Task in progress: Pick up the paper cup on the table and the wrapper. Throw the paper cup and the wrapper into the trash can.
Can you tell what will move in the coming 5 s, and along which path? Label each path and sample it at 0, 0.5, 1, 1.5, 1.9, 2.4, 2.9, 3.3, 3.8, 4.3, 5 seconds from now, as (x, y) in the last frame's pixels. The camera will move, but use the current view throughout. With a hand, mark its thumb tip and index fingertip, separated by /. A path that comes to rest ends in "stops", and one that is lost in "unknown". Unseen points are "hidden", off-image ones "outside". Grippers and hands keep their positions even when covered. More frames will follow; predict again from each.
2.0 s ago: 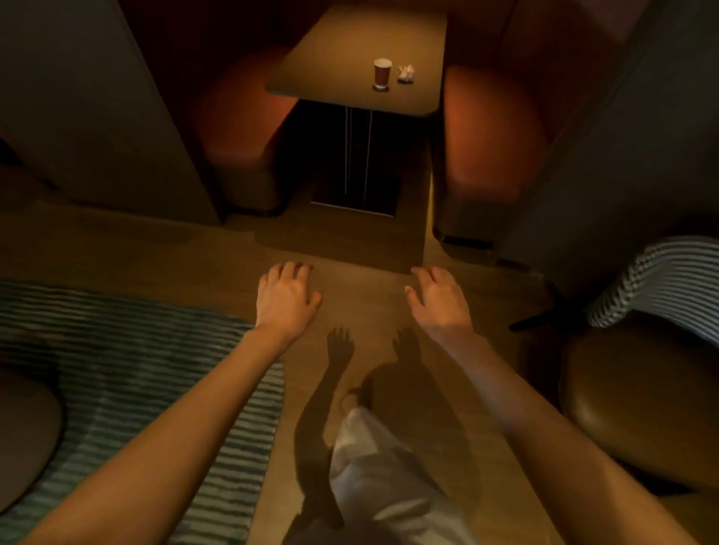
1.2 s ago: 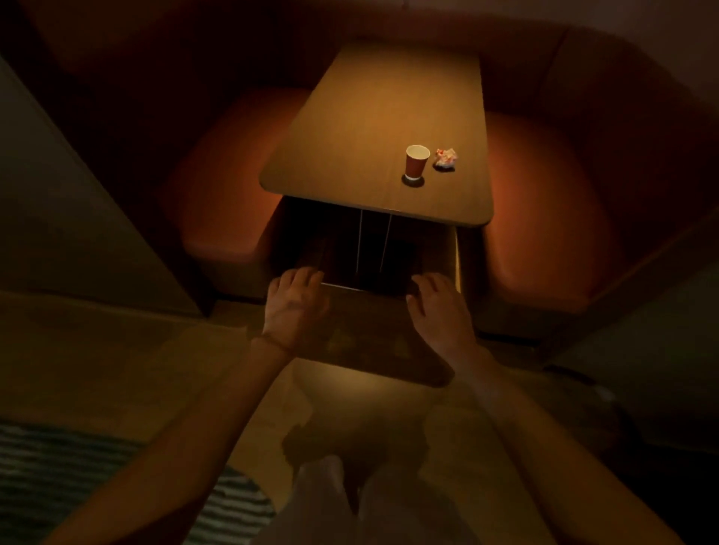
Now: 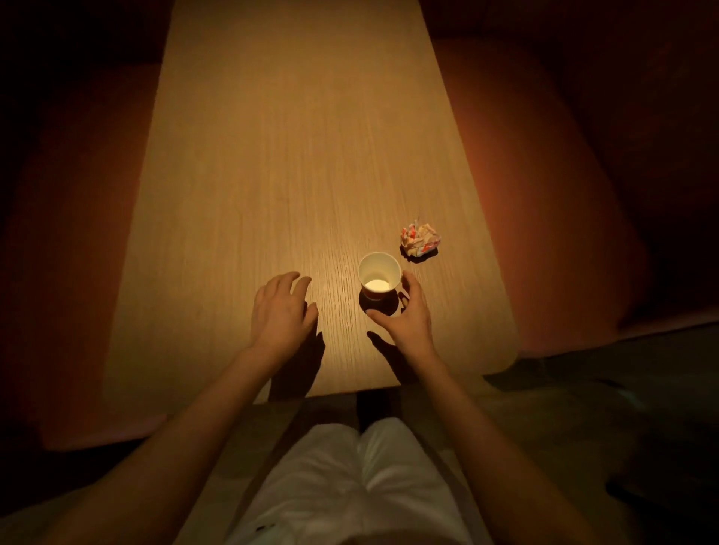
red paper cup: (380, 276) (388, 265) (489, 274) (506, 302) (571, 394) outside outside outside hidden hidden hidden
crumpled red and white wrapper: (419, 239) (419, 239) (429, 245) (451, 246) (501, 319) outside outside outside hidden hidden hidden
left hand: (313, 302)/(305, 275) (337, 266)/(331, 243) (433, 259)/(425, 223) (453, 256)/(457, 227) (497, 331)/(517, 302) outside outside outside unknown
right hand: (367, 313)/(401, 274) (371, 279)/(399, 255) (466, 284)/(503, 267) (479, 309)/(521, 296) (538, 392)/(595, 398) outside outside outside unknown

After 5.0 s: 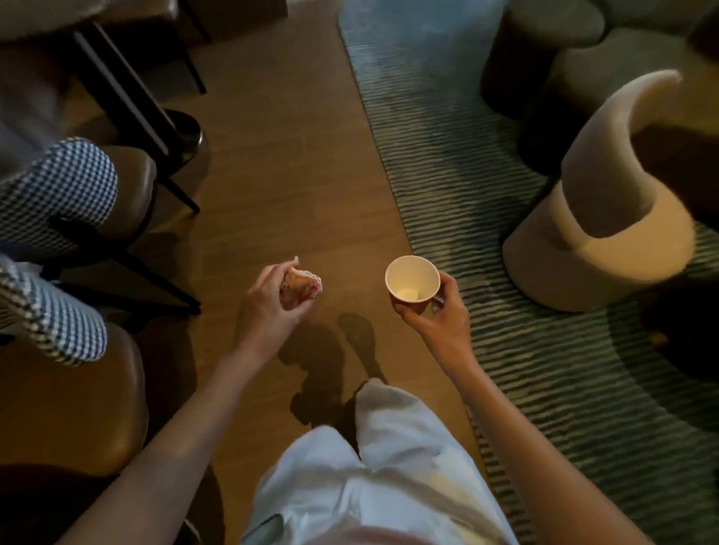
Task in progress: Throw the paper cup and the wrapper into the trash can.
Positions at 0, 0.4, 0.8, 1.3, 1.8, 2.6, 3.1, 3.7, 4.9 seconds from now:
red paper cup: (412, 283) (405, 142) (399, 29) outside outside outside outside outside outside
crumpled red and white wrapper: (300, 287) (324, 148) (328, 36) outside outside outside outside outside outside
left hand: (314, 301)/(299, 264) (335, 158)/(323, 132) (335, 48)/(328, 22) outside outside outside outside outside outside
right hand: (394, 308)/(426, 272) (391, 160)/(415, 134) (386, 44)/(407, 26) outside outside outside outside outside outside

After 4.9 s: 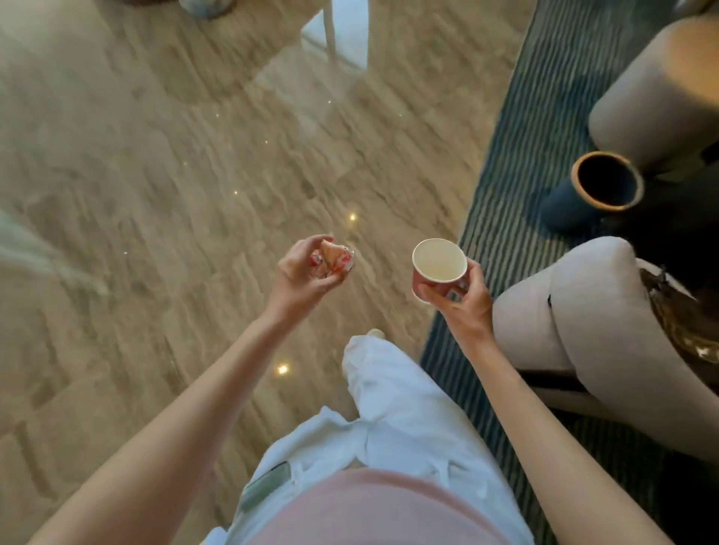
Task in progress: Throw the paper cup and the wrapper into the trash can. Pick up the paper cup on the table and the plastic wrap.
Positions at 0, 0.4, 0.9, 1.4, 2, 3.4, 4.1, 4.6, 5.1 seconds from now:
red paper cup: (438, 267) (496, 145) (565, 73) (687, 35) (716, 78) hidden hidden hidden hidden
crumpled red and white wrapper: (333, 260) (412, 117) (512, 26) (644, 15) (698, 77) hidden hidden hidden hidden
left hand: (350, 272)/(336, 244) (424, 128)/(419, 105) (512, 36)/(521, 19) (643, 22)/(654, 13) (695, 77)/(708, 81) (680, 51)/(699, 62) (550, 136)/(566, 158) (548, 323)/(563, 357) outside
right hand: (416, 287)/(449, 258) (475, 158)/(509, 143) (541, 83)/(575, 71) (666, 33)/(699, 37) (703, 66)/outside (657, 64)/(662, 81) (481, 117)/(476, 136) (452, 322)/(442, 348) outside

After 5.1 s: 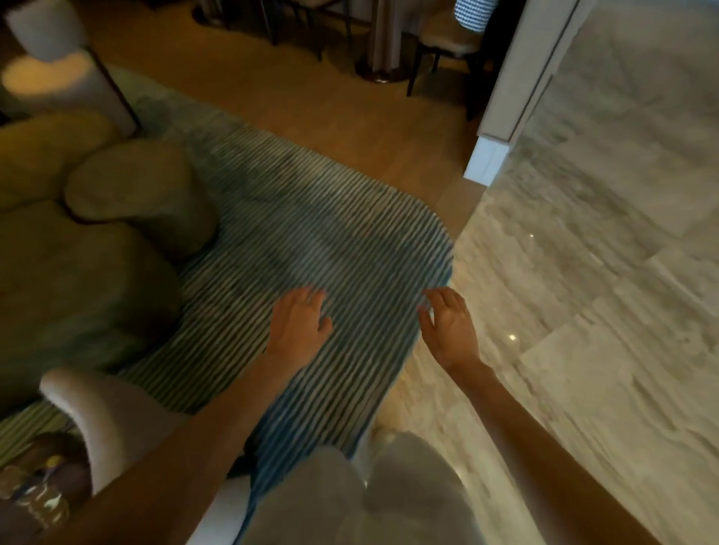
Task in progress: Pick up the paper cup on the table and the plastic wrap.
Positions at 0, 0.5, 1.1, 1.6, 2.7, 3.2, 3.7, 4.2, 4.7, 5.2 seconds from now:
left hand: (327, 316)/(319, 293) (299, 141)/(288, 129) (301, 42)/(292, 39) (268, 6)/(258, 4) outside outside outside outside outside outside
right hand: (425, 309)/(429, 298) (361, 134)/(363, 130) (344, 39)/(344, 41) outside outside outside outside outside outside outside

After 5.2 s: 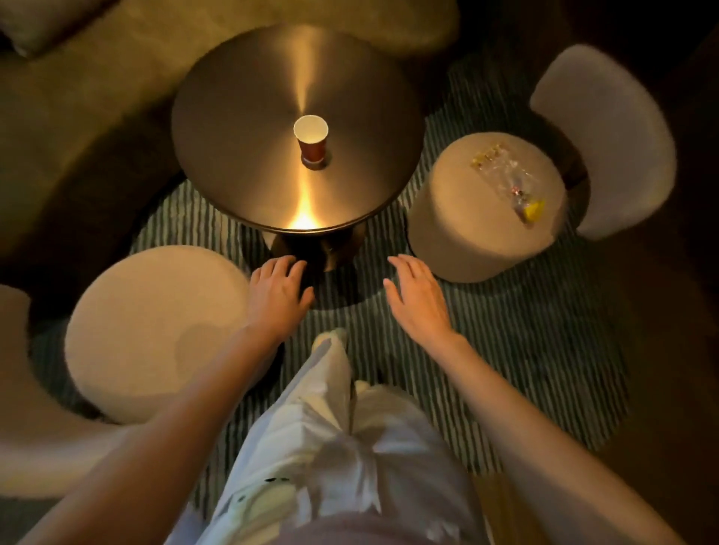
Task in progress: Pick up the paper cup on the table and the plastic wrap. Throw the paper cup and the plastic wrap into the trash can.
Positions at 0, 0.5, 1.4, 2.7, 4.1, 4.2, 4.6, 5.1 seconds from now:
red paper cup: (311, 138) (311, 138) (322, 121) (578, 205) (617, 125) (612, 115) (564, 100) (387, 303)
clear and yellow plastic wrap: (509, 183) (509, 183) (509, 183) (509, 183) (528, 103) (525, 94) (463, 144) (329, 446)
left hand: (310, 288)/(300, 261) (281, 179)/(270, 164) (277, 156)/(264, 143) (523, 199)/(540, 176) (560, 98)/(551, 73) (563, 88)/(551, 58) (519, 131)/(486, 104) (370, 431)/(326, 464)
right hand: (387, 278)/(393, 257) (350, 164)/(356, 147) (313, 132)/(328, 113) (567, 204)/(584, 209) (598, 130)/(626, 124) (596, 124)/(623, 113) (566, 123)/(573, 89) (413, 332)/(382, 290)

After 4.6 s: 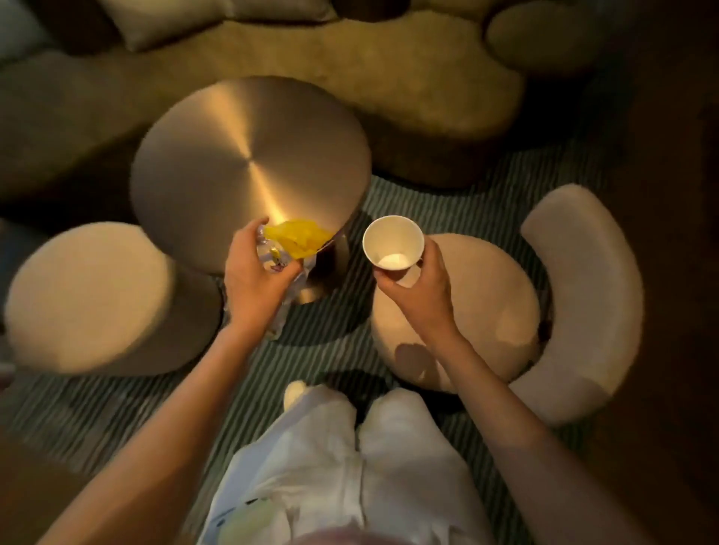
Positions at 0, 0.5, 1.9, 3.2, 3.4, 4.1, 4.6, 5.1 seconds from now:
red paper cup: (393, 246) outside outside outside outside outside outside outside
clear and yellow plastic wrap: (281, 249) outside outside outside outside outside outside outside
left hand: (298, 263)/(267, 222) outside outside outside outside outside outside outside
right hand: (375, 273)/(407, 236) (8, 429)/(5, 371) outside outside outside outside outside outside

